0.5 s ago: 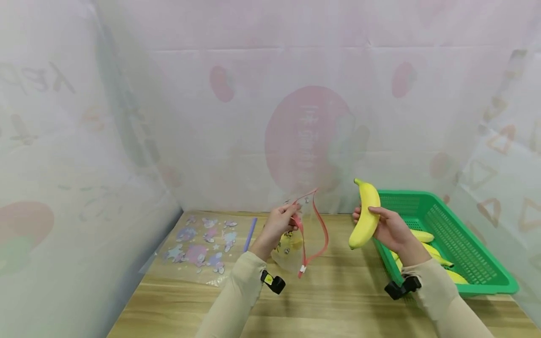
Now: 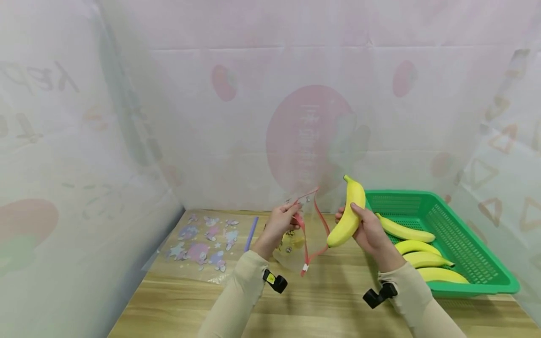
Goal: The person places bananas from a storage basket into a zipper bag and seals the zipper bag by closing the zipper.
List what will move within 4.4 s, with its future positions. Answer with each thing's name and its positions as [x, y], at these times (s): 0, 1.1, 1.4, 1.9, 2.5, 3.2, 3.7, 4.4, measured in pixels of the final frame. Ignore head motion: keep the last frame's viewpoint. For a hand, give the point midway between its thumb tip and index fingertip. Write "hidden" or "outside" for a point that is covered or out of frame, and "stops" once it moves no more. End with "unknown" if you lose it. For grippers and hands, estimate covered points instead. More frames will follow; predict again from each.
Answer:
thick yellow banana with green stem: [352, 213] [328, 217] [325, 220] [318, 226] [308, 234] [296, 239] [294, 243] [297, 243]
right hand: [340, 204] [312, 213] [309, 218] [306, 227] [304, 232] [299, 240] [300, 242] [305, 231]

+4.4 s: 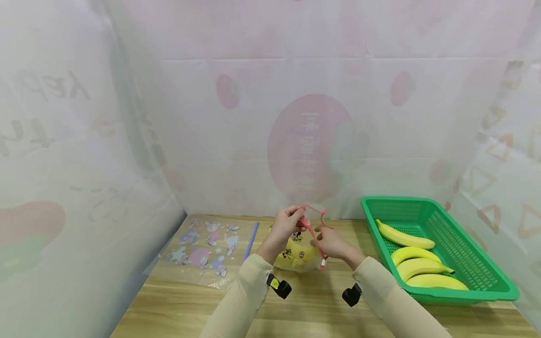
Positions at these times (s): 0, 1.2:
right hand: [305, 236] [328, 232]

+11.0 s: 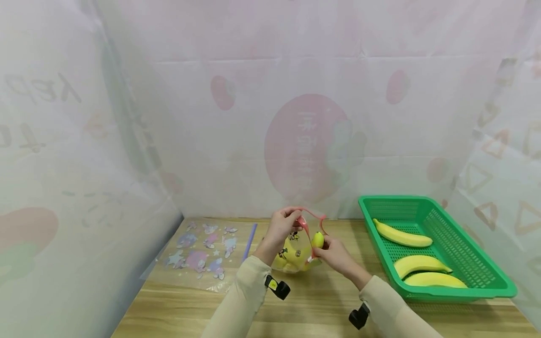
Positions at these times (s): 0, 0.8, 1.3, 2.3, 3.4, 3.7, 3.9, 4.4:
slim curved yellow banana: [309, 247] [297, 250] [294, 250] [294, 251] hidden hidden hidden hidden
left hand: [295, 210] [296, 210] [296, 211] [294, 209] [301, 214] [301, 215] [301, 216] [306, 252]
right hand: [305, 246] [298, 246] [293, 247] [295, 247] [317, 219] [314, 219] [315, 217] [320, 210]

